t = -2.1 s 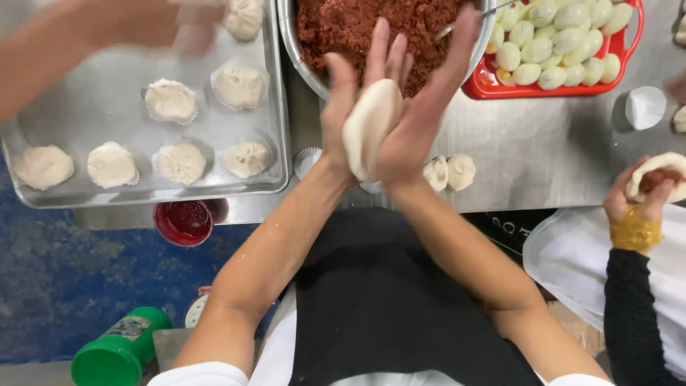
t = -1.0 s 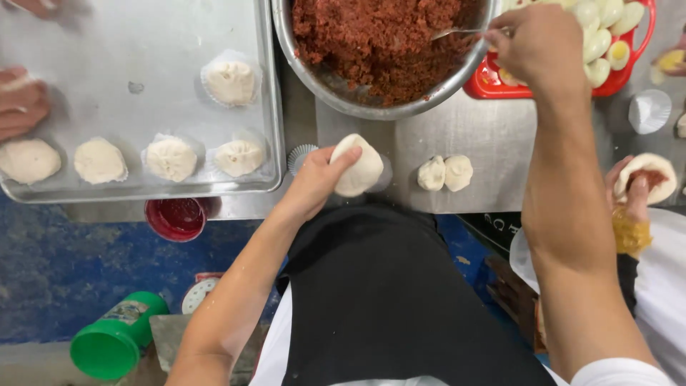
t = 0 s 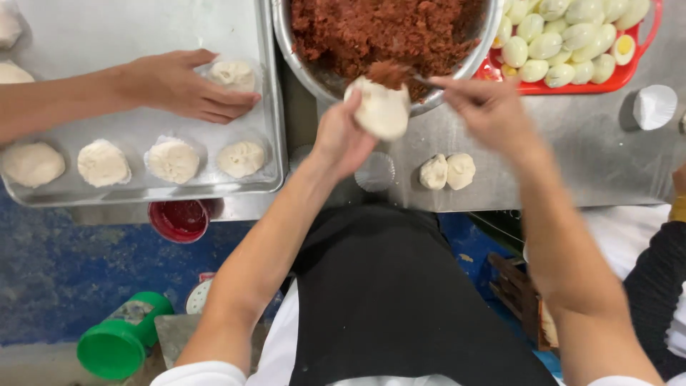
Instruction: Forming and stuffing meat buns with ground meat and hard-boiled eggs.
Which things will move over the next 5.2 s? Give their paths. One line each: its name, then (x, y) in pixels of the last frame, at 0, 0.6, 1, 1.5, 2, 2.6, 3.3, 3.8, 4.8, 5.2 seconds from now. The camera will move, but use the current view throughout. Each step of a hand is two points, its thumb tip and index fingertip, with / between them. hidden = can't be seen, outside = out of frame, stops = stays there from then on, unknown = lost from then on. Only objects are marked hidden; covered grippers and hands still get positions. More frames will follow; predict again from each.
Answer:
white dough bun: (379, 108) (329, 96) (363, 111) (372, 91) (367, 99) (370, 106) (379, 133) (378, 155) (397, 148) (393, 144)
metal spoon: (416, 78) (411, 98) (386, 100) (422, 86) (412, 96) (426, 83) (447, 92) stops
hard-boiled egg piece: hidden hidden hidden hidden hidden hidden hidden (415, 136) (422, 152) (430, 153)
left hand: (357, 88)/(382, 82) (319, 82)/(328, 72) (339, 97)/(361, 90) (378, 84)/(374, 65) (376, 94)/(372, 73) (361, 85)/(372, 77) (378, 120)/(388, 114) (386, 141)/(390, 138) (404, 137)/(406, 133) (399, 133)/(401, 131)
right hand: (442, 103)/(433, 85) (430, 113)/(422, 101) (420, 129)/(411, 108) (436, 134)/(436, 103) (431, 135)/(427, 111) (454, 78)/(450, 73) (571, 48)/(611, 27) (406, 144)/(418, 120) (420, 155)/(423, 141) (432, 148)/(432, 136)

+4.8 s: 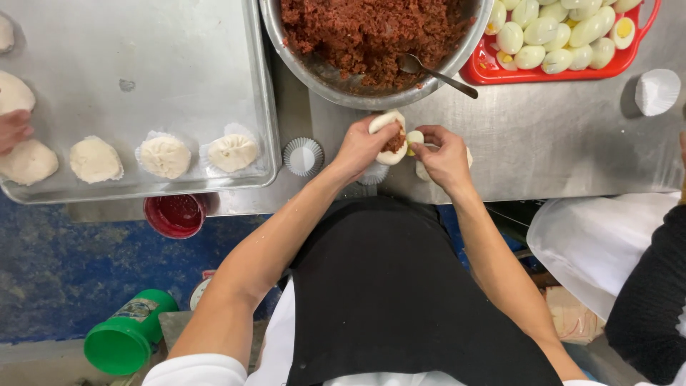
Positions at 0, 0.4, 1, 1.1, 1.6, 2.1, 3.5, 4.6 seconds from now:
white dough bun: (389, 137) (385, 134) (392, 140) (394, 143) (385, 126) (396, 123) (403, 148) (397, 124)
hard-boiled egg piece: (415, 140) (423, 141) (394, 137) (396, 140) (381, 123) (394, 124) hidden hidden
left hand: (396, 125)/(399, 122) (391, 121)/(393, 120) (401, 141)/(405, 124) (403, 146)/(408, 127) (393, 131)/(392, 104) (405, 129)/(400, 98) (404, 141)/(423, 122) (387, 132)/(391, 91)
right hand: (412, 144)/(416, 130) (425, 137)/(425, 124) (410, 152)/(405, 140) (415, 154)/(409, 144) (433, 132)/(433, 126) (426, 131)/(428, 122) (417, 150)/(431, 135) (404, 142)/(414, 125)

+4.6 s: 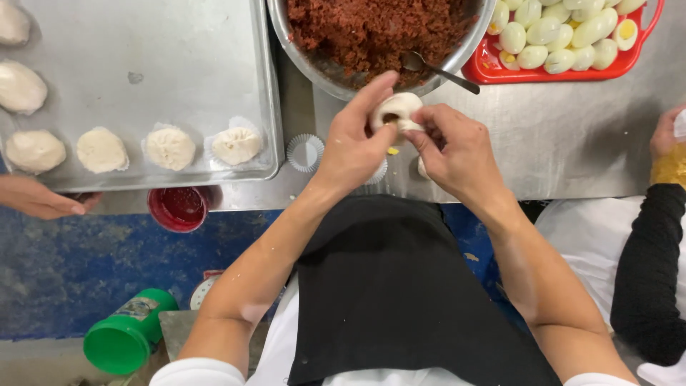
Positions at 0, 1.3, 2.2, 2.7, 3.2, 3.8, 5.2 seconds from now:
white dough bun: (398, 116) (395, 140) (390, 127) (393, 138) (393, 147) (339, 177) (138, 92)
pleated bun in paper liner: hidden (543, 135) (543, 135) (543, 135) (543, 135) (543, 135) (474, 135)
white paper liner: (378, 172) (378, 172) (378, 172) (378, 172) (352, 182) (324, 192) (158, 97)
left hand: (388, 124)/(392, 84) (374, 100)/(416, 127) (363, 97)/(402, 108) (375, 118)/(402, 111) (361, 115)/(397, 102) (303, 157)/(335, 159) (331, 141)/(340, 123)
right hand: (405, 134)/(415, 117) (409, 148)/(416, 135) (409, 134)/(412, 119) (409, 147)/(410, 135) (385, 171)/(398, 113) (339, 191)/(330, 164) (469, 140)/(480, 120)

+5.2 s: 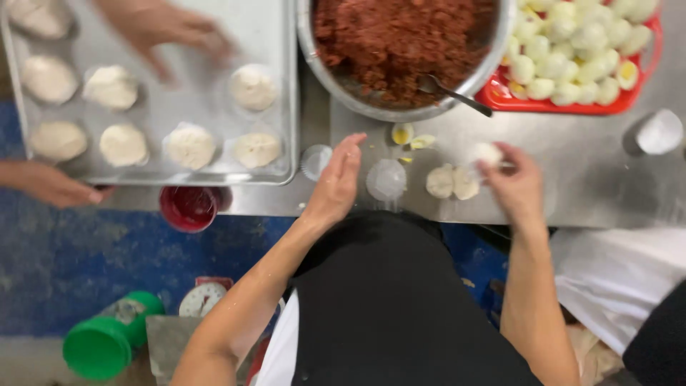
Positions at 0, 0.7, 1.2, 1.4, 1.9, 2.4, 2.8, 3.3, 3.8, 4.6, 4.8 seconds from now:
white dough bun: (466, 182) (466, 182) (473, 179) (493, 179) (432, 172) (397, 157) (394, 170) (363, 157) (360, 138) (352, 77) (334, 104)
metal spoon: (453, 95) (453, 95) (453, 95) (453, 95) (453, 95) (453, 95) (453, 95) (443, 69) (419, 96) (437, 111) (442, 97)
pleated bun in paper liner: (486, 158) (259, 85) stops
left hand: (352, 151)/(360, 136) (257, 146)/(281, 131) (356, 126)/(384, 125) (396, 138)/(424, 146) (392, 93)/(451, 68) (376, 79)/(434, 69) (400, 193)/(399, 179) (357, 141)/(370, 141) (354, 131)/(366, 119) (335, 64)/(351, 56) (335, 89)/(338, 81)
right hand: (480, 162)/(491, 144) (277, 85)/(270, 39) (472, 183)/(484, 173) (498, 180)/(500, 172) (461, 137)/(518, 105) (433, 119)/(476, 36) (420, 149)/(422, 136) (458, 87)/(466, 90) (444, 107)/(436, 100) (459, 124)/(450, 123) (458, 107)/(454, 99)

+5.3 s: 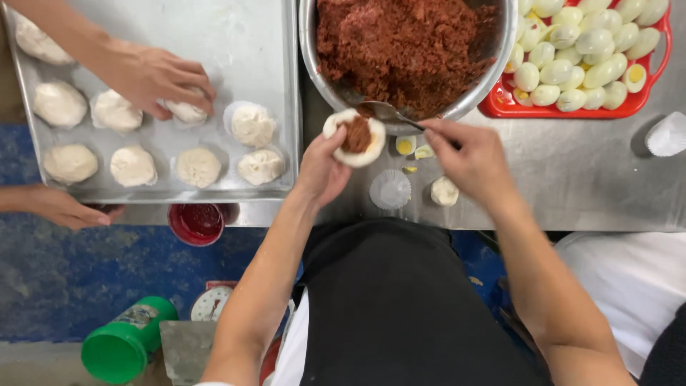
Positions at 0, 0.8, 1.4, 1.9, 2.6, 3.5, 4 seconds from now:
white dough bun: (355, 137) (355, 136) (369, 173) (381, 170) (376, 175) (391, 178) (386, 152)
metal spoon: (405, 120) (476, 115) (481, 86) stops
hard-boiled egg wedge: (423, 152) (423, 152) (421, 157) (386, 167) (379, 174) (395, 177) (388, 151)
small egg yolk scrap: (409, 169) (409, 169) (409, 169) (409, 169) (409, 169) (399, 161) (386, 133)
left hand: (340, 127)/(355, 115) (356, 128)/(361, 115) (374, 165)/(379, 157) (388, 170)/(394, 154) (369, 165)/(385, 154) (394, 175)/(403, 152) (389, 154)/(392, 128)
right hand: (426, 140)/(419, 128) (489, 127)/(504, 102) (417, 163)/(422, 151) (397, 186)/(398, 171) (423, 179)/(422, 164) (410, 168)/(412, 161) (419, 177)/(422, 160)

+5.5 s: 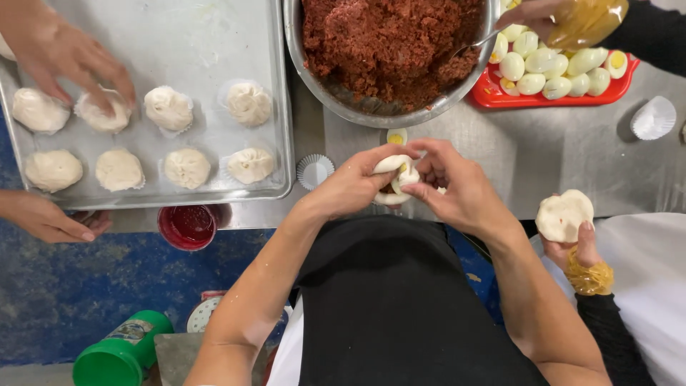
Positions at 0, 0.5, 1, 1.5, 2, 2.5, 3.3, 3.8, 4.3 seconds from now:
white dough bun: (396, 179) (393, 155) (387, 150) (396, 159) (387, 156) (386, 159) (386, 156) (384, 166) (384, 166)
left hand: (398, 173)/(417, 157) (376, 159)/(384, 135) (380, 151)/(383, 126) (375, 150)/(390, 136) (368, 150)/(390, 135) (355, 124)/(394, 131) (361, 136)/(390, 137) (370, 137)/(387, 140) (364, 125)/(402, 149)
right hand: (407, 185)/(409, 160) (405, 169)/(410, 160) (397, 166)/(402, 145) (396, 169)/(400, 147) (404, 161)/(407, 148) (410, 161)/(412, 152) (402, 164)/(407, 151) (399, 174)/(401, 165) (389, 180)/(390, 142)

